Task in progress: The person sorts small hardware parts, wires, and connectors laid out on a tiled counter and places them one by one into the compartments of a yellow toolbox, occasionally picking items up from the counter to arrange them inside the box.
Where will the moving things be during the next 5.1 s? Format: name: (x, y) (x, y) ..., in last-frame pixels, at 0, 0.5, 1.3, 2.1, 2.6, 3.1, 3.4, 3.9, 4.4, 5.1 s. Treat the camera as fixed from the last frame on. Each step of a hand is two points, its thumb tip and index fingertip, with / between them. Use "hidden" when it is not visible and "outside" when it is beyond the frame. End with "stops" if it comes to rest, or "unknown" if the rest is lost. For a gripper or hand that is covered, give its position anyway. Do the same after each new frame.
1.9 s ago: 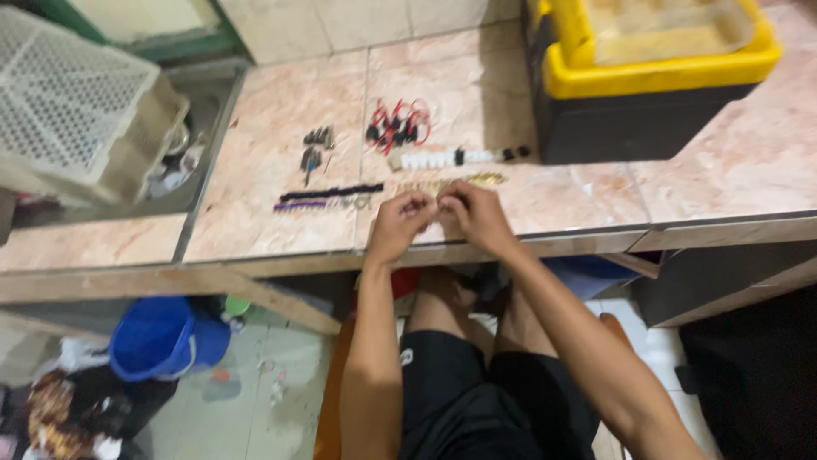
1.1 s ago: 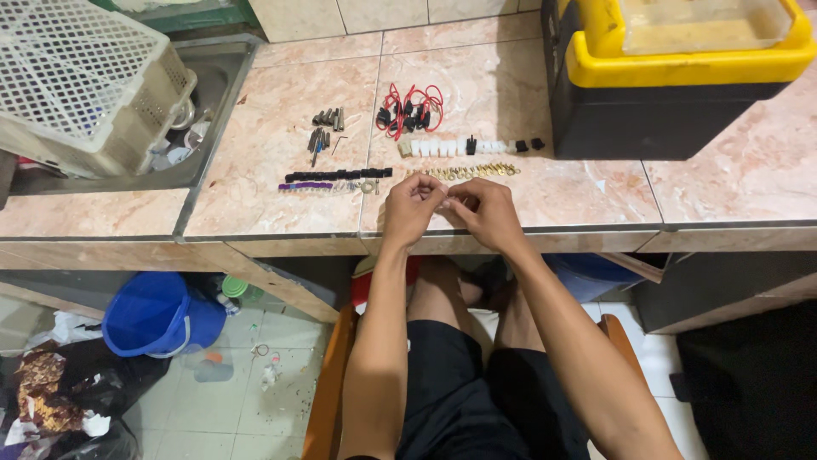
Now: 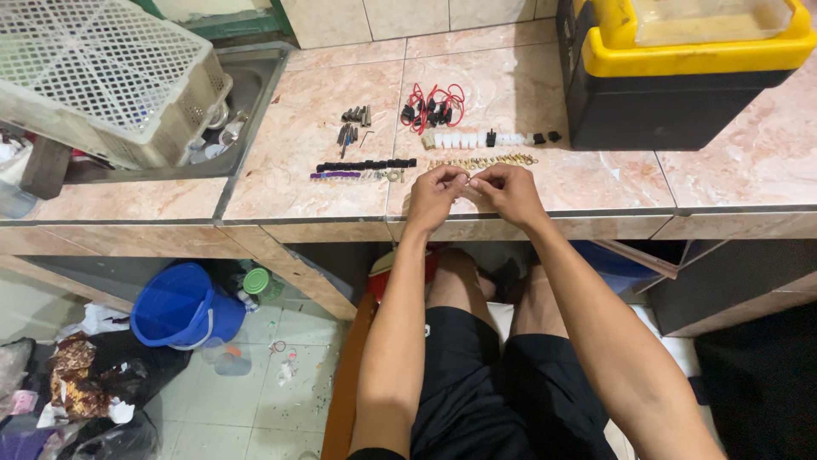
brass ring terminal: (467, 180) (440, 162) hidden hidden hidden (428, 165) stops
left hand: (465, 178)/(466, 175) (439, 160)/(437, 160) (422, 162)/(421, 165) (416, 162)/(417, 164) (445, 142)/(441, 144) (481, 149)/(478, 153) (520, 86)/(514, 86) outside outside outside
right hand: (473, 182)/(476, 180) (481, 173)/(483, 177) (485, 167)/(484, 171) (486, 170)/(484, 173) (486, 171)/(485, 174) (485, 176)/(486, 174) (528, 120)/(520, 121) outside outside outside

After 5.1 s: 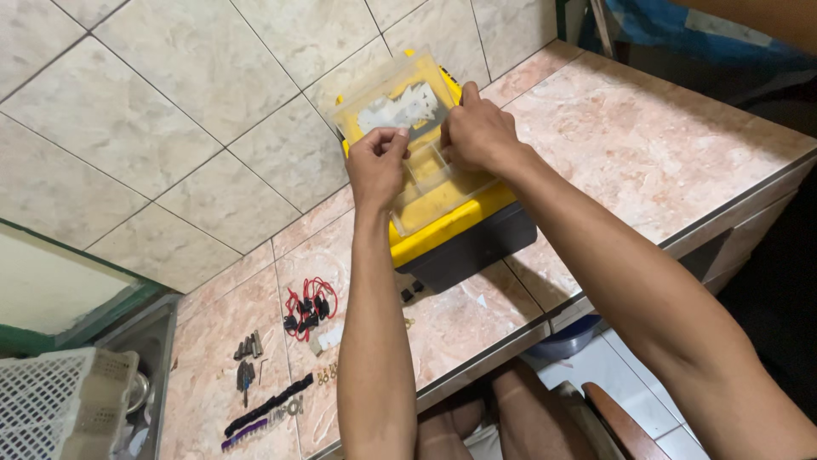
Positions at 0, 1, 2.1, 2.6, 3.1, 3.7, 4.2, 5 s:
brass ring terminal: hidden (433, 122) (381, 344) (382, 348) (380, 345) (378, 355) (377, 358) (322, 405)
left hand: (405, 130)/(406, 138) (370, 125)/(372, 131) (380, 350)/(384, 339) (380, 359)/(382, 350) (376, 357)/(378, 347) (376, 358)/(372, 349) (375, 358)/(372, 348) (316, 399)/(308, 405)
right hand: (451, 154)/(448, 144) (435, 119)/(441, 114) (384, 349)/(382, 338) (390, 350)/(387, 340) (384, 353)/(388, 351) (383, 364)/(390, 358) (382, 367)/(383, 355) (322, 415)/(323, 404)

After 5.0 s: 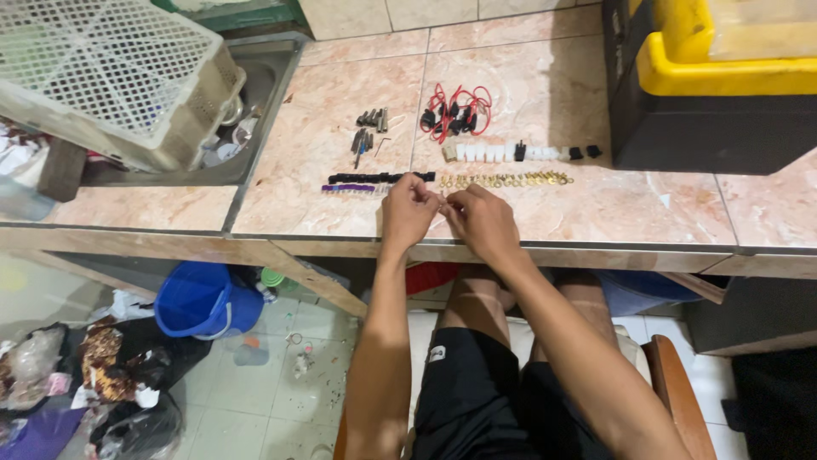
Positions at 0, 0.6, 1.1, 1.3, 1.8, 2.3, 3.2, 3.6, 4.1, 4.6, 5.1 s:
brass ring terminal: (443, 201) (477, 197) (587, 170) (582, 174) (572, 174) (568, 178) hidden hidden hidden hidden hidden
left hand: (436, 194)/(427, 194) (471, 190)/(456, 193) (586, 161)/(569, 155) (580, 158)/(573, 150) (490, 146)/(477, 152) (489, 153)/(477, 160) (746, 2)/outside outside outside outside outside
right hand: (445, 207)/(448, 199) (482, 205)/(482, 190) (593, 175)/(597, 161) (593, 178)/(596, 167) (583, 177)/(584, 167) (577, 177)/(579, 171) outside outside outside outside outside

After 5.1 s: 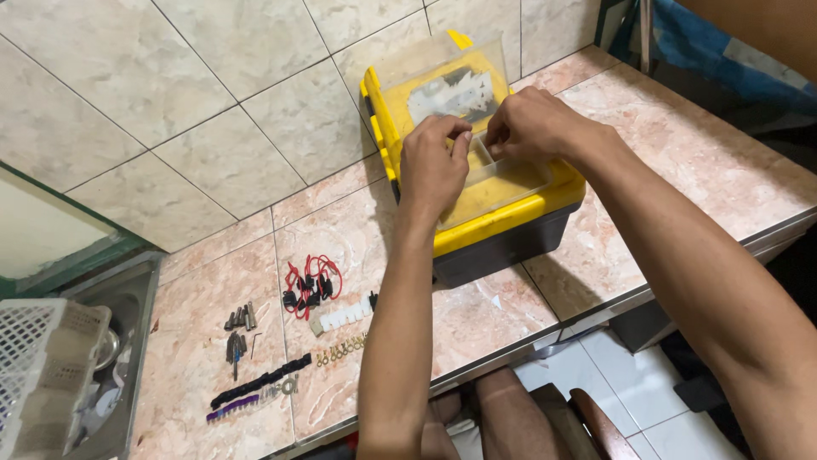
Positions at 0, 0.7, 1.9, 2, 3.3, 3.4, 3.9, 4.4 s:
brass ring terminal: hidden (497, 153) (368, 365) (368, 369) (374, 362) (375, 365) (383, 363) (383, 356)
left hand: (468, 133)/(468, 126) (460, 129)/(461, 124) (362, 365)/(358, 354) (363, 367)/(360, 358) (370, 372)/(367, 364) (371, 372)/(367, 365) (380, 371)/(377, 362) (381, 365)/(377, 356)
right hand: (501, 150)/(491, 139) (492, 132)/(495, 127) (375, 371)/(373, 364) (376, 377)/(374, 370) (380, 364)/(382, 367) (380, 365)/(379, 362) (383, 361)/(387, 357) (387, 364)/(388, 356)

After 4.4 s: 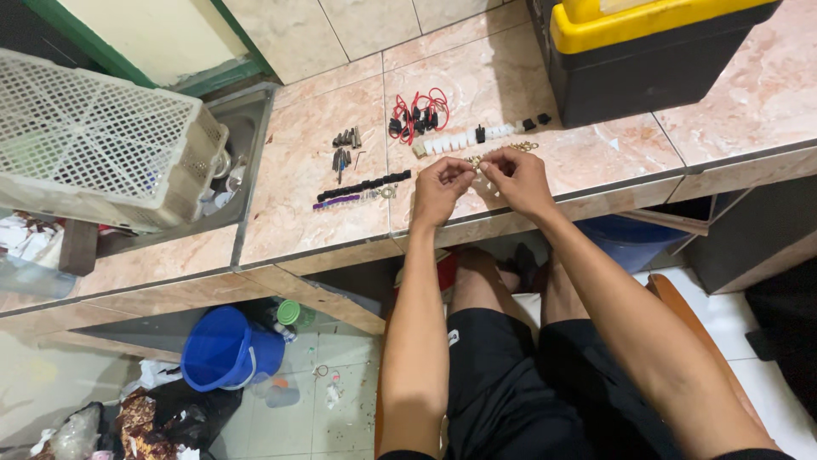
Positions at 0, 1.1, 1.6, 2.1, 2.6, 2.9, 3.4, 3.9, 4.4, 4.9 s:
brass ring terminal: (477, 165) (477, 163) (475, 162) (474, 166) (472, 166) (472, 169) (471, 171) (472, 170) (501, 159) (540, 128)
right hand: (483, 166)/(483, 163) (482, 170)/(485, 168) (483, 167)/(486, 166) (483, 169)/(483, 164) (473, 181)/(480, 162) (474, 182)/(477, 161) (476, 182)/(474, 162) (473, 184)/(475, 162) (504, 175)/(501, 154) (540, 138)/(539, 121)

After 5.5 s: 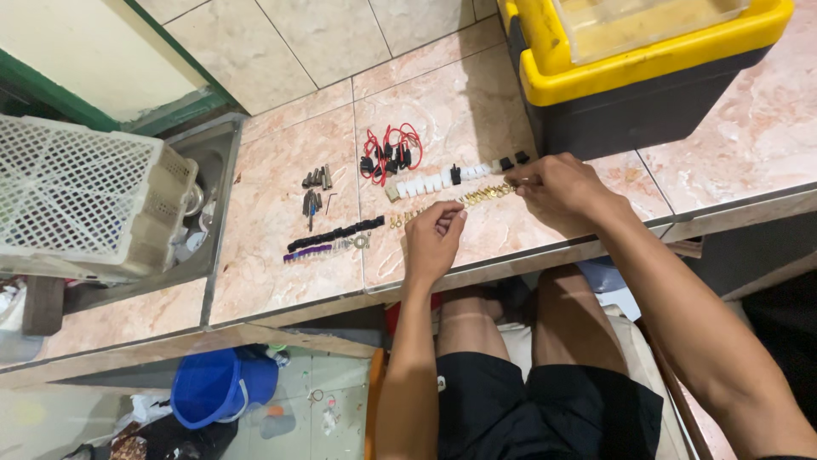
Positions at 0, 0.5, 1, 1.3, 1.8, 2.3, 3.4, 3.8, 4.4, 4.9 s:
brass ring terminal: hidden hidden outside outside outside outside (461, 195) (454, 210) stops
left hand: (463, 213)/(462, 207) (460, 216)/(459, 209) (503, 156)/(502, 145) outside outside outside (451, 204)/(452, 197) (447, 213)/(449, 206) (450, 218)/(449, 208) (454, 221)/(451, 207)
right hand: (523, 188)/(511, 175) (528, 189)/(522, 169) (572, 134)/(567, 115) outside outside outside (467, 199)/(466, 189) (462, 215)/(460, 205) stops

